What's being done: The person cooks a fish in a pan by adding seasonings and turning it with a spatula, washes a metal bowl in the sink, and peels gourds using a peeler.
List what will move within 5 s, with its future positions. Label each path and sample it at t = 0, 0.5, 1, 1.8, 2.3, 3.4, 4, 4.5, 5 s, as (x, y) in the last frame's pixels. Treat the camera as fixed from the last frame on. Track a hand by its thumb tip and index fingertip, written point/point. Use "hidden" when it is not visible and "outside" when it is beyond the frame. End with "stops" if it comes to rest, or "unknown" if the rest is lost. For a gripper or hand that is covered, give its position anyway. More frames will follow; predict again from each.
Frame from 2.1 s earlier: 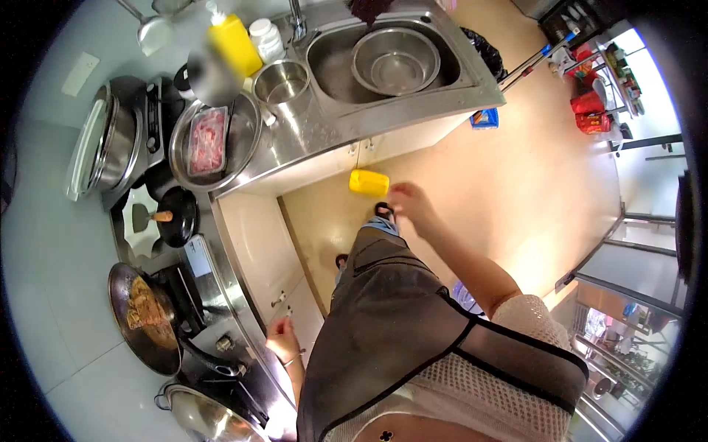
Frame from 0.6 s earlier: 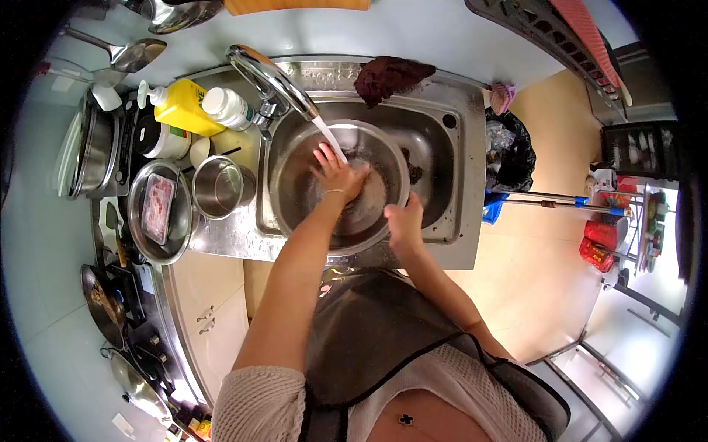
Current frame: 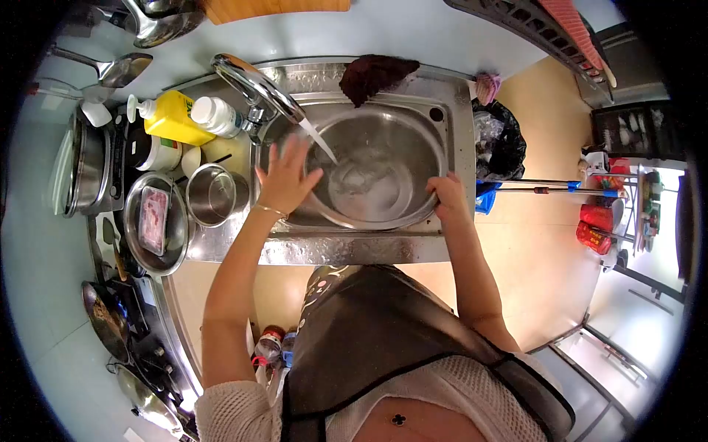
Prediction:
large steel bowl: (374, 169) (368, 155) (479, 165) outside outside hidden hidden hidden hidden
left hand: (320, 171)/(299, 143) (235, 159)/(248, 150) (238, 118)/(258, 117) (385, 336)/(382, 331) (408, 369)/(405, 364) (565, 256)/(559, 256) (603, 160)/(599, 160) (587, 88)/(584, 90) (569, 51)/(569, 55)
right hand: (431, 180)/(434, 175) (427, 175)/(428, 170) (446, 181)/(447, 177) outside outside (555, 279)/(555, 277) (640, 160)/(641, 155) (599, 102)/(597, 99) (598, 108)/(598, 112)

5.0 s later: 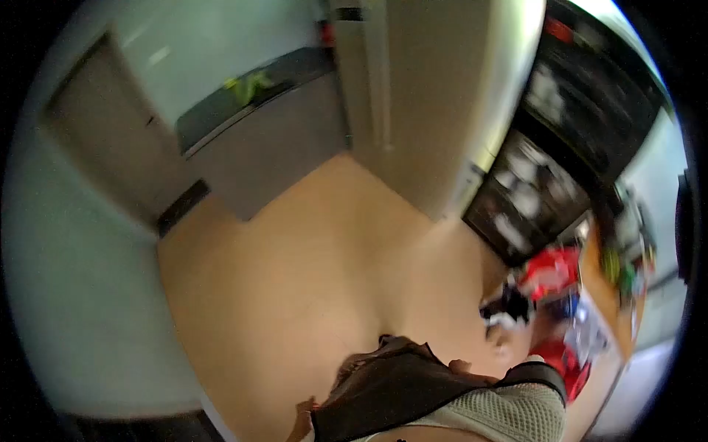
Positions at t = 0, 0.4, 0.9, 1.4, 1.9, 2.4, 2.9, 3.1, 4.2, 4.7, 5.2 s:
single ridged green gourd: (238, 93) (238, 93) (238, 93) (253, 103) (248, 97) (218, 175) (480, 320) (554, 388) hidden hidden hidden
pair of ridged green gourds: (256, 83) (256, 83) (256, 83) (266, 86) (256, 86) (223, 141) (279, 345) outside hidden hidden hidden
left hand: (312, 395)/(316, 401) (298, 384)/(304, 391) (250, 131)/(245, 130) (258, 107)/(249, 115) (255, 109)/(252, 115) (250, 186)/(236, 203) (441, 310)/(442, 347) (504, 386)/(519, 397) unknown
right hand: (447, 366)/(451, 369) (390, 236)/(390, 230) (293, 103)/(296, 98) (271, 92)/(277, 97) (262, 95)/(261, 103) (253, 150)/(234, 162) (303, 307)/(286, 353) (360, 413)/outside unknown

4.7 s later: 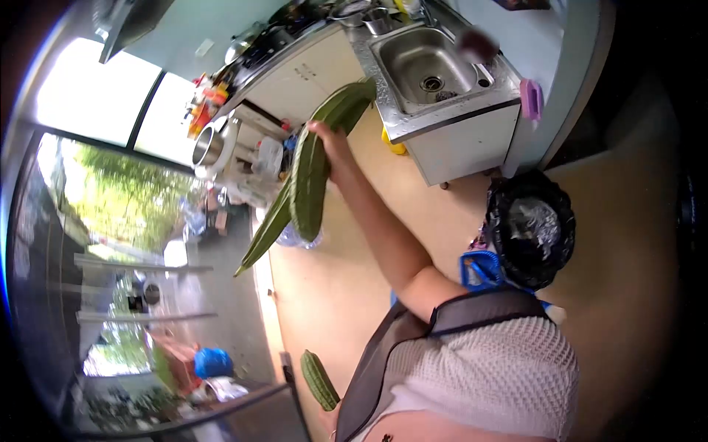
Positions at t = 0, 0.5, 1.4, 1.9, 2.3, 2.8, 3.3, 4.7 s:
single ridged green gourd: (323, 388) (249, 162) (321, 39) (348, 32) (337, 19) (328, 3) (339, 30) (354, 16)
pair of ridged green gourds: (309, 171) (405, 78) (413, 65) stops
left hand: (340, 402)/(330, 403) (258, 192)/(251, 188) (322, 66)/(324, 62) (349, 56)/(361, 50) (343, 45)/(350, 37) (336, 27)/(349, 15) (371, 39)/(375, 52) (368, 29)/(380, 34)
right hand: (311, 121)/(314, 122) (385, 63)/(392, 70) outside/(292, 5) (159, 48)/(153, 49) outside outside (405, 13)/(426, 7) outside

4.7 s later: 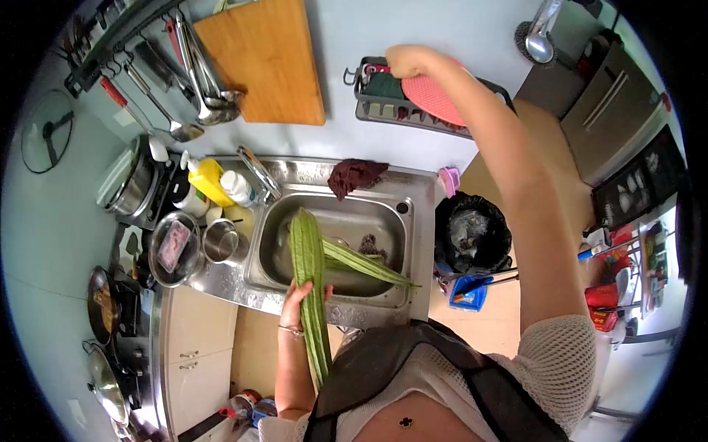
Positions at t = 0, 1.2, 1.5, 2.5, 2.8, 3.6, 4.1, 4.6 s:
single ridged green gourd: (310, 290) (331, 331) (317, 332) (243, 337) (263, 314) (271, 314) (268, 301) (269, 325)
red and white peeler: (379, 69) (335, 259) (319, 271) (243, 292) (243, 303) (309, 224) (290, 246) (297, 233)
left hand: (309, 283)/(311, 272) (301, 283)/(318, 283) (286, 290)/(303, 287) (235, 276)/(252, 280) (261, 255)/(276, 262) (276, 258)/(294, 262) (268, 248)/(282, 253) (276, 260)/(291, 267)
right hand: (400, 75)/(401, 74) (331, 267)/(322, 231) (307, 274)/(312, 263) (232, 289)/(235, 278) (228, 301)/(233, 288) (300, 217)/(304, 217) (277, 233)/(281, 232) (285, 231)/(289, 231)

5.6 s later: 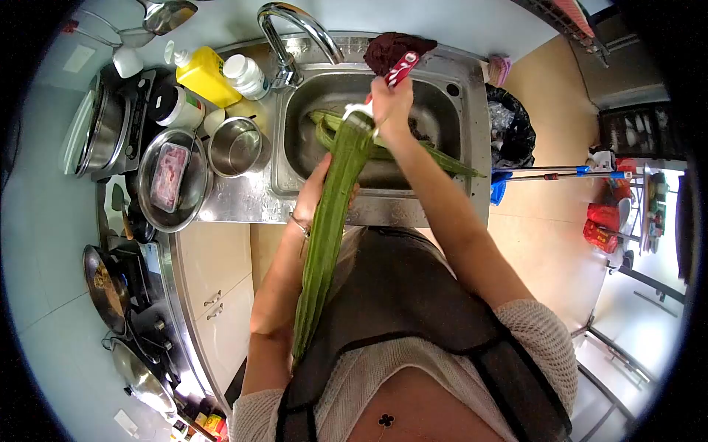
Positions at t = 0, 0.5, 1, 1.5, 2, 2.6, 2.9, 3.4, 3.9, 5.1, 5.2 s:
single ridged green gourd: (331, 227) (321, 214) (332, 197) (340, 216) (338, 251) (327, 241) (326, 235) (335, 244) (340, 229) (328, 261) (324, 253)
cream peeler: hidden hidden outside (435, 115) (372, 127) (339, 164) (340, 145) (412, 99) (384, 133) (366, 126) (388, 131)
red and white peeler: (384, 87) (408, 45) outside outside outside outside outside hidden hidden hidden hidden
left hand: (325, 155)/(355, 171) (319, 174)/(341, 179) (322, 161)/(353, 172) (326, 147)/(367, 163) (327, 186)/(364, 194) (314, 170)/(350, 177) (313, 173)/(349, 183) (318, 200)/(355, 208) (338, 165)/(372, 182) (309, 203)/(348, 211) (303, 208)/(345, 218)
right hand: (374, 79)/(384, 79) (422, 48)/(426, 39) outside (425, 118)/(423, 109) (362, 124)/(359, 118) (335, 167)/(338, 162) (338, 144)/(342, 142) (405, 95)/(410, 87) (378, 116)/(381, 115) (358, 118)/(365, 113) (380, 122)/(385, 121)

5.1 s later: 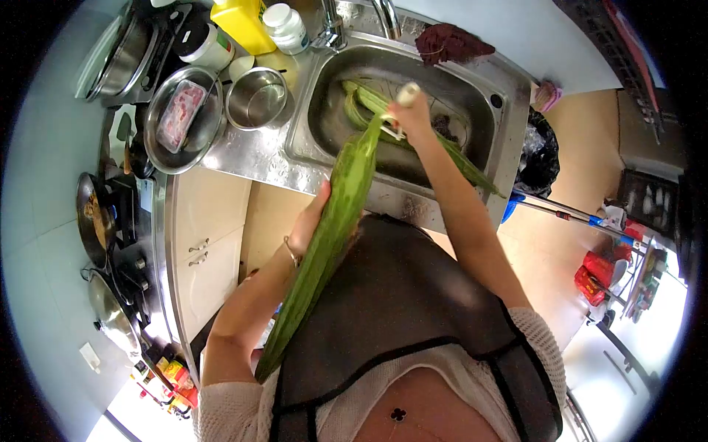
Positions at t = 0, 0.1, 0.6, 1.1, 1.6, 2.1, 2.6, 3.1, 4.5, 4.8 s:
single ridged green gourd: (327, 243) (325, 235) (322, 240) (329, 233) (333, 234) (317, 227) (314, 233) (312, 241) (300, 227) (308, 234)
cream peeler: (400, 110) (420, 121) (407, 104) (386, 129) (387, 113) (366, 172) (410, 117) (402, 131) (351, 160) (395, 100)
left hand: (323, 178)/(361, 196) (314, 182)/(357, 203) (319, 175)/(356, 190) (325, 169)/(368, 200) (324, 186)/(362, 209) (314, 166)/(355, 178) (301, 180)/(343, 189) (303, 195)/(339, 202) (292, 168)/(327, 185) (303, 176)/(334, 196)
right hand: (394, 101)/(403, 98) (415, 111)/(420, 111) (401, 98)/(401, 98) (387, 125)/(385, 115) (388, 103)/(385, 105) (362, 179)/(361, 149) (407, 111)/(403, 108) (395, 123)/(394, 122) (353, 158)/(349, 143) (383, 99)/(386, 94)

